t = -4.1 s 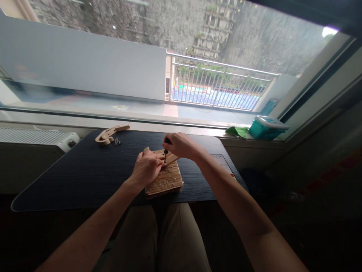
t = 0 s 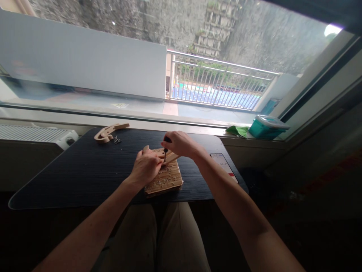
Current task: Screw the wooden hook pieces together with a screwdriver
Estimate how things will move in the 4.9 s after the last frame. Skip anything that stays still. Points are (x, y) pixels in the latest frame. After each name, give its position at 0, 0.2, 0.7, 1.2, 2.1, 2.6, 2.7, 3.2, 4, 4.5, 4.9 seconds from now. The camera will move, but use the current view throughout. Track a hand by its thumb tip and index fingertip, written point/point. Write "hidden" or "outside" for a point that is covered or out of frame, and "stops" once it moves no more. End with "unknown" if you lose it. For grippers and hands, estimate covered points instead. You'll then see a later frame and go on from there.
black and red screwdriver: (166, 147) (167, 146) (167, 147) (167, 146) (164, 134) stops
left hand: (162, 162)/(163, 165) (162, 162)/(161, 166) (158, 161)/(162, 163) (159, 189)/(166, 180) (152, 138)/(153, 135) (159, 150)/(160, 151) stops
right hand: (162, 143)/(167, 146) (162, 140)/(167, 143) (165, 145)/(162, 140) (165, 144)/(162, 140) (165, 130)/(158, 124) (165, 132)/(160, 129) (167, 131)/(161, 129) stops

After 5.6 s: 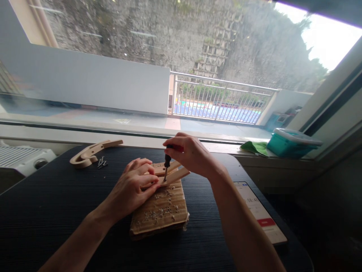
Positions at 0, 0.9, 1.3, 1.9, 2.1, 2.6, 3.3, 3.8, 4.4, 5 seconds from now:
right hand: (166, 150)/(161, 148) (167, 149)/(162, 149) (170, 149)/(161, 150) (171, 149)/(162, 149) (173, 148)/(162, 148) (172, 149)/(166, 149) (164, 152)/(163, 153) (163, 151)/(163, 152) (166, 152)/(167, 154) (165, 153)/(162, 156)

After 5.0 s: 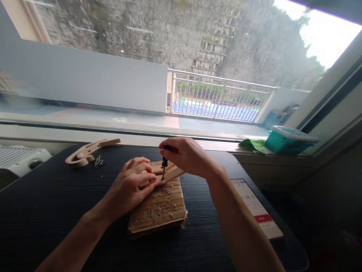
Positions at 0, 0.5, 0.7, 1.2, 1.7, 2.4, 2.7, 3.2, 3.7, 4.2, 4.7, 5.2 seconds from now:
right hand: (162, 151)/(160, 154) (159, 153)/(156, 156) (160, 154)/(157, 157) (163, 152)/(161, 159) (161, 151)/(165, 154) (163, 150)/(167, 154) (163, 156)/(158, 154) (160, 153)/(168, 156) (160, 152)/(159, 155) (157, 156)/(158, 159) (161, 149)/(163, 153) (162, 155)/(162, 154)

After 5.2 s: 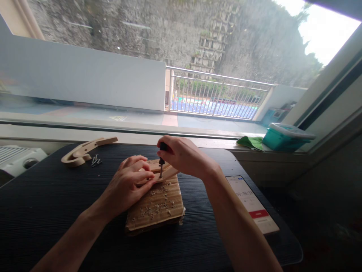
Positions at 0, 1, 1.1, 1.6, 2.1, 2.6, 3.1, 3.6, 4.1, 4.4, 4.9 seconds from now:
left hand: (153, 179)/(154, 179) (144, 172)/(147, 155) (145, 172)/(148, 154) (144, 170)/(146, 155) (145, 169)/(145, 152) (151, 177)/(156, 177) (151, 177)/(157, 172) (151, 179)/(158, 180) (154, 177)/(159, 177) (148, 173)/(152, 166) (153, 179)/(157, 179)

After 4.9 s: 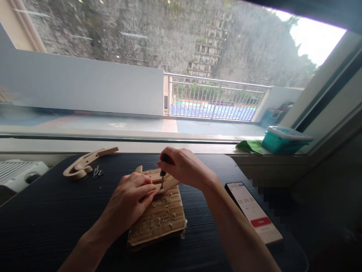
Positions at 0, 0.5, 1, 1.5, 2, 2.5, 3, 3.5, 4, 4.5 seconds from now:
right hand: (157, 164)/(162, 164) (150, 168)/(158, 169) (156, 167)/(160, 171) (155, 163)/(167, 166) (157, 168)/(159, 171) (157, 166)/(156, 164) (157, 163)/(163, 165) (157, 169)/(155, 168) (158, 167)/(155, 166) (162, 161)/(167, 164)

